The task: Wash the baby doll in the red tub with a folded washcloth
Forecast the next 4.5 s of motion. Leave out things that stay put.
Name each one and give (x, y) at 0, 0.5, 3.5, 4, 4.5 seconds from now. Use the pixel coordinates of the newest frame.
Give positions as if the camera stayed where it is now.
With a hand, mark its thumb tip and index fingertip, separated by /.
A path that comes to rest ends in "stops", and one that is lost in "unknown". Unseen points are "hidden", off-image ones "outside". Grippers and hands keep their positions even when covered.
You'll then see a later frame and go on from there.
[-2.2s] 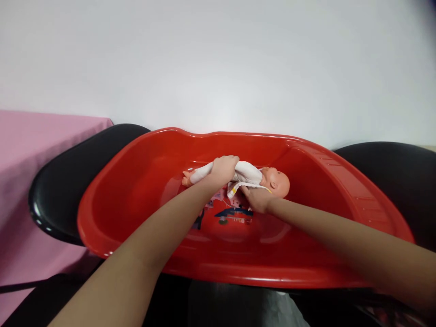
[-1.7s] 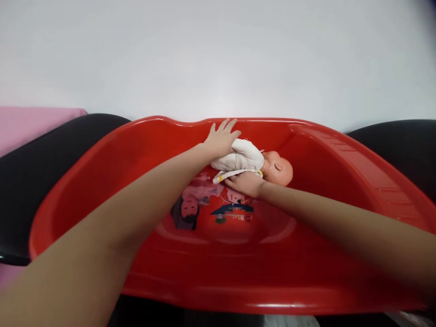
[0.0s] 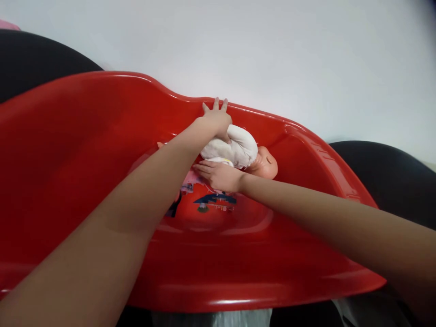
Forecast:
white washcloth with yellow print: (219, 163) (250, 177) (263, 160) (262, 156) (260, 151)
right hand: (209, 179)/(200, 177) (245, 183)/(239, 182) (255, 164)/(256, 158) unknown

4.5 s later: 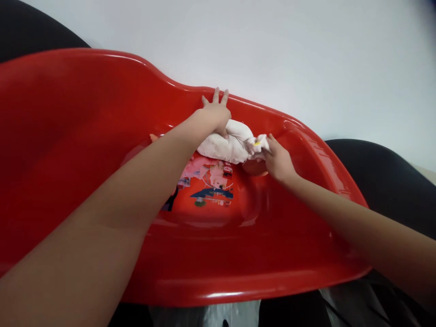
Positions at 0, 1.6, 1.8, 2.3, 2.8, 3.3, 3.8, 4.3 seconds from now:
white washcloth with yellow print: (258, 147) (255, 161) (259, 163) (258, 156) (253, 158) (237, 129) (236, 153) (249, 165)
right hand: (261, 152)/(256, 143) (256, 163)/(255, 162) (261, 160)/(267, 164) (262, 159)/(263, 163) (254, 165)/(248, 161) (243, 135)/(238, 136) (240, 157)/(236, 155) (246, 170)/(240, 170)

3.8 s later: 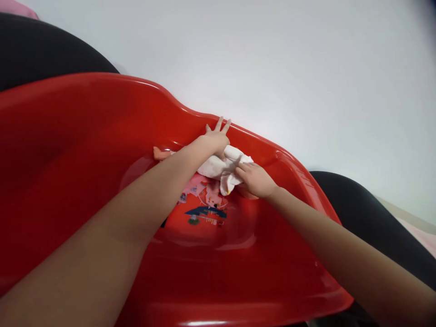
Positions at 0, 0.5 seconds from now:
white washcloth with yellow print: (234, 174) (245, 187)
right hand: (237, 179)/(234, 176) (242, 191)/(236, 190)

